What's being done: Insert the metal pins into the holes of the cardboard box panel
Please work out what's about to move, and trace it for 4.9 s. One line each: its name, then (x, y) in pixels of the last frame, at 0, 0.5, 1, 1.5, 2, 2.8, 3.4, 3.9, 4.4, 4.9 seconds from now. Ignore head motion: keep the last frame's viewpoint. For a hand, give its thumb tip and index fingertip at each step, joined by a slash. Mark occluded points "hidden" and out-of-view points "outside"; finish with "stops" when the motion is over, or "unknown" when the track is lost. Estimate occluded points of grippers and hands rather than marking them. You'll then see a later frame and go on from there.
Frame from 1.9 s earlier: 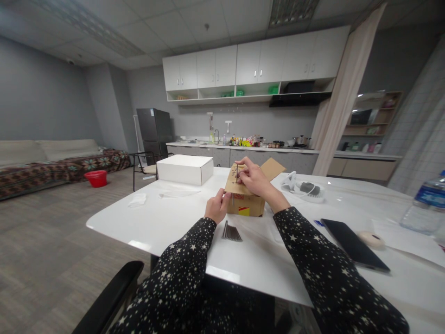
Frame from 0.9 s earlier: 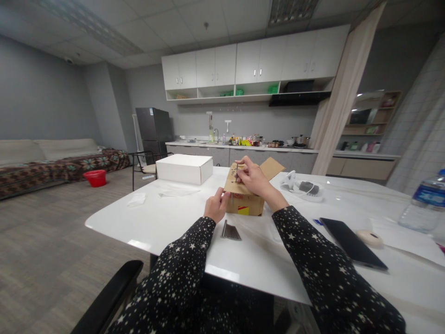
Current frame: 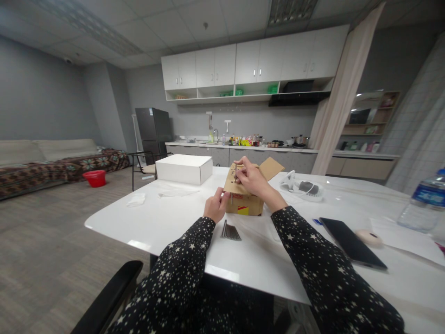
thin metal pin: (236, 173) (236, 173) (235, 173) (235, 173) (235, 174) (235, 180) (235, 185) hidden hidden hidden
right hand: (236, 172)/(235, 167) (238, 174)/(236, 166) (239, 176)/(235, 166) (239, 176)/(234, 167) (239, 176)/(234, 167) (240, 177)/(235, 180) (240, 180)/(234, 184) (244, 179)/(234, 179) (234, 187)/(242, 194) (229, 235)/(224, 236)

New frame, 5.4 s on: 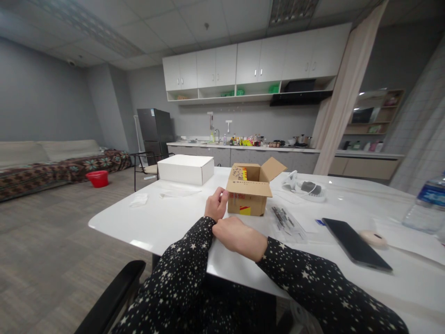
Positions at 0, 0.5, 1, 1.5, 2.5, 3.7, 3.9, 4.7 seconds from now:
thin metal pin: hidden hidden hidden (225, 201) (246, 171) (243, 170) (241, 172) (226, 230)
right hand: (222, 233)/(221, 240) (219, 233)/(220, 240) (224, 240)/(222, 247) (225, 204)/(225, 203) (247, 166)/(252, 165) (241, 166)/(244, 166) (239, 167)/(242, 169) (232, 235)/(229, 236)

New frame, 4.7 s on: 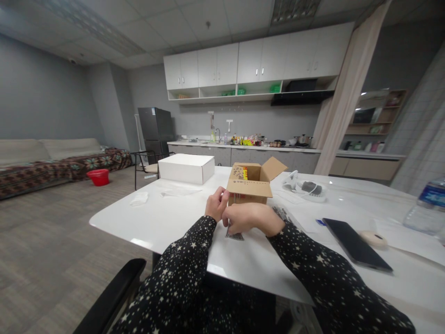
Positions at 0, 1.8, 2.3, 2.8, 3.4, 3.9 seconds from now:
left hand: (227, 192)/(226, 199) (227, 191)/(225, 198) (227, 191)/(225, 198) (227, 191)/(225, 198) (220, 190)/(226, 202) (232, 204)/(234, 207)

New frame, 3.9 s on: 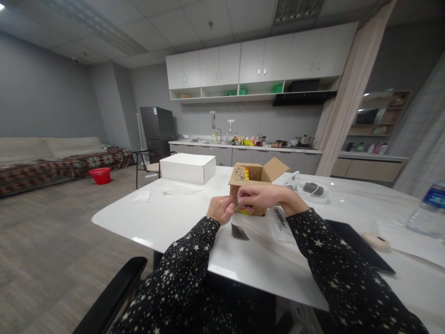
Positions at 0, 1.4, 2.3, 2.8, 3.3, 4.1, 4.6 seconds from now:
thin metal pin: (236, 207) (251, 171) (250, 169) (241, 156) (232, 152) (229, 145) (239, 144)
left hand: (234, 204)/(236, 207) (231, 197)/(228, 188) (231, 188)/(232, 185) (230, 178)/(231, 174) (223, 168)/(225, 164) (221, 163)/(224, 158) (229, 161)/(231, 155)
right hand: (240, 203)/(245, 208) (248, 167)/(252, 169) (249, 165)/(251, 166) (239, 156)/(240, 159) (232, 150)/(234, 154) (231, 146)/(227, 145) (241, 150)/(234, 148)

